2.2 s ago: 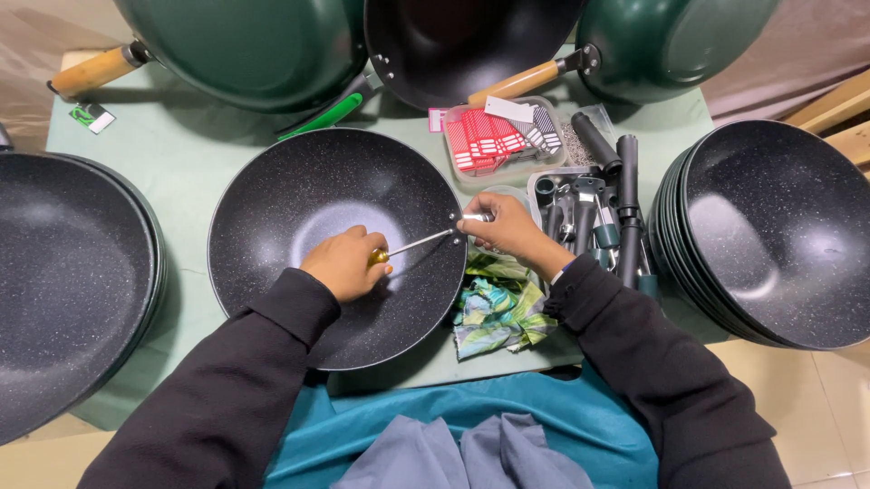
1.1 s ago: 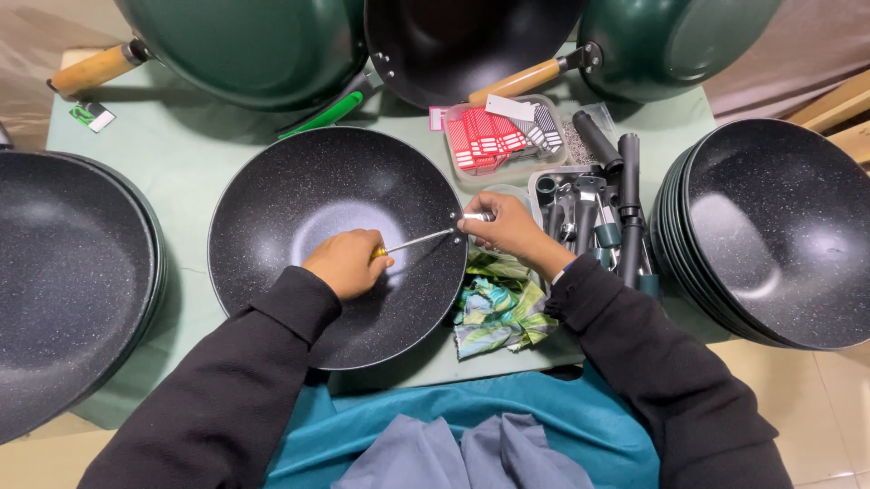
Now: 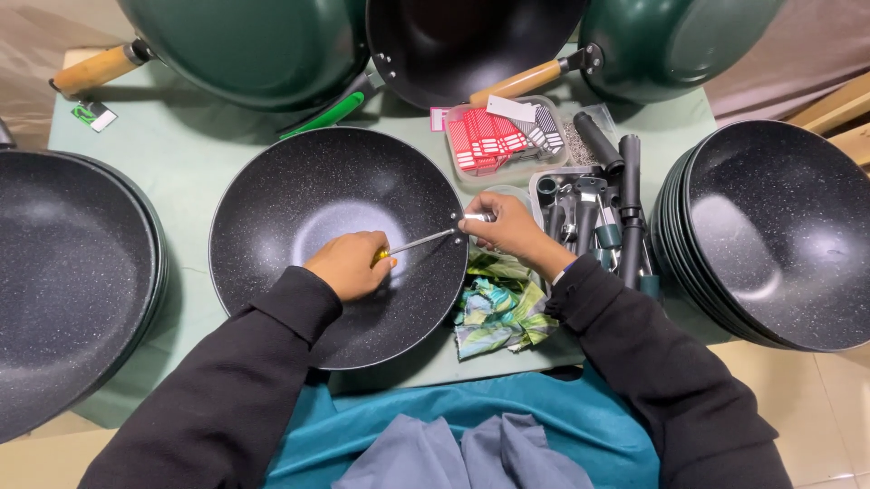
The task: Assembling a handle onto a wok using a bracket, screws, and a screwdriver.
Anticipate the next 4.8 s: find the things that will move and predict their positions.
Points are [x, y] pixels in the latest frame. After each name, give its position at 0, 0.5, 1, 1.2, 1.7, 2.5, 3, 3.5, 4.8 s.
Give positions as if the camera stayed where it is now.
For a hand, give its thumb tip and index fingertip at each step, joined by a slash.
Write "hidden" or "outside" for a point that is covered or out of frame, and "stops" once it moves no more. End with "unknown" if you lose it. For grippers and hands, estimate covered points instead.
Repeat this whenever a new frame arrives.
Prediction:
right hand: [461, 225]/[467, 221] [462, 226]/[468, 222] [463, 226]/[468, 221] [463, 225]/[468, 221] [463, 226]/[469, 222] [486, 213]/[492, 200] [496, 218]/[498, 212] [466, 240]/[466, 211] [463, 238]/[468, 212]

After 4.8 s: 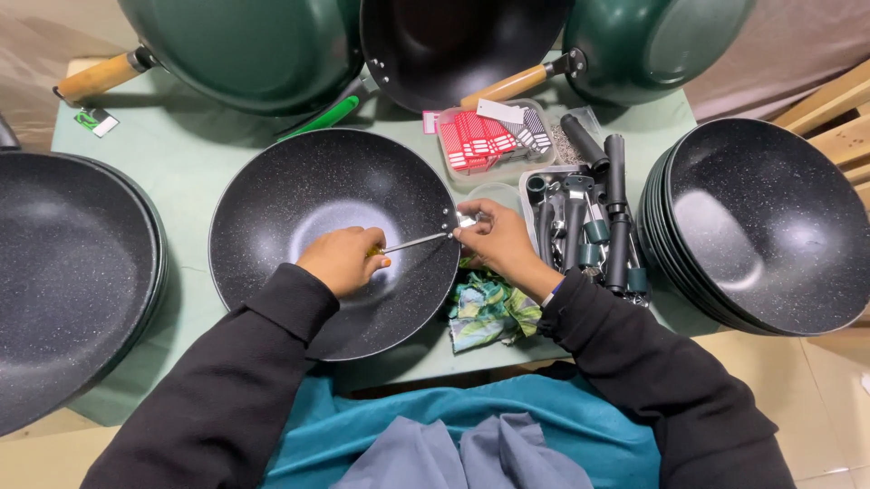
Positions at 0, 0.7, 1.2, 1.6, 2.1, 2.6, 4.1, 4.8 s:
left hand: [385, 257]/[376, 249] [384, 258]/[378, 250] [383, 255]/[373, 252] [380, 258]/[371, 246] [374, 259]/[369, 242] [368, 263]/[366, 242] [375, 258]/[367, 242] [379, 260]/[364, 245]

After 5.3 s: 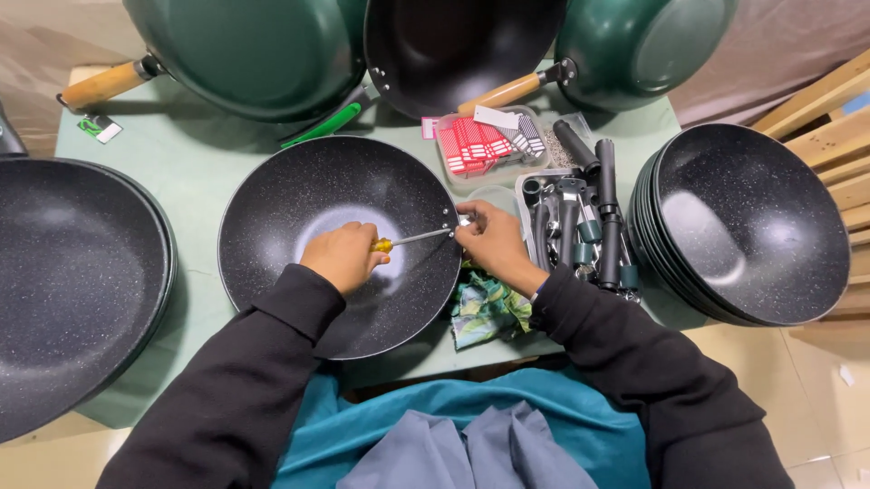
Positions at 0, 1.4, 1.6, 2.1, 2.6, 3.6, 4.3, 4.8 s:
left hand: [385, 256]/[368, 246] [384, 258]/[370, 252] [386, 259]/[373, 253] [384, 260]/[374, 255] [385, 262]/[377, 262] [376, 269]/[372, 256] [382, 266]/[377, 250] [381, 260]/[377, 250]
right hand: [463, 227]/[461, 209] [460, 232]/[460, 212] [463, 229]/[462, 211] [463, 231]/[461, 214] [462, 232]/[461, 214] [454, 241]/[457, 214] [461, 240]/[466, 229] [462, 240]/[467, 226]

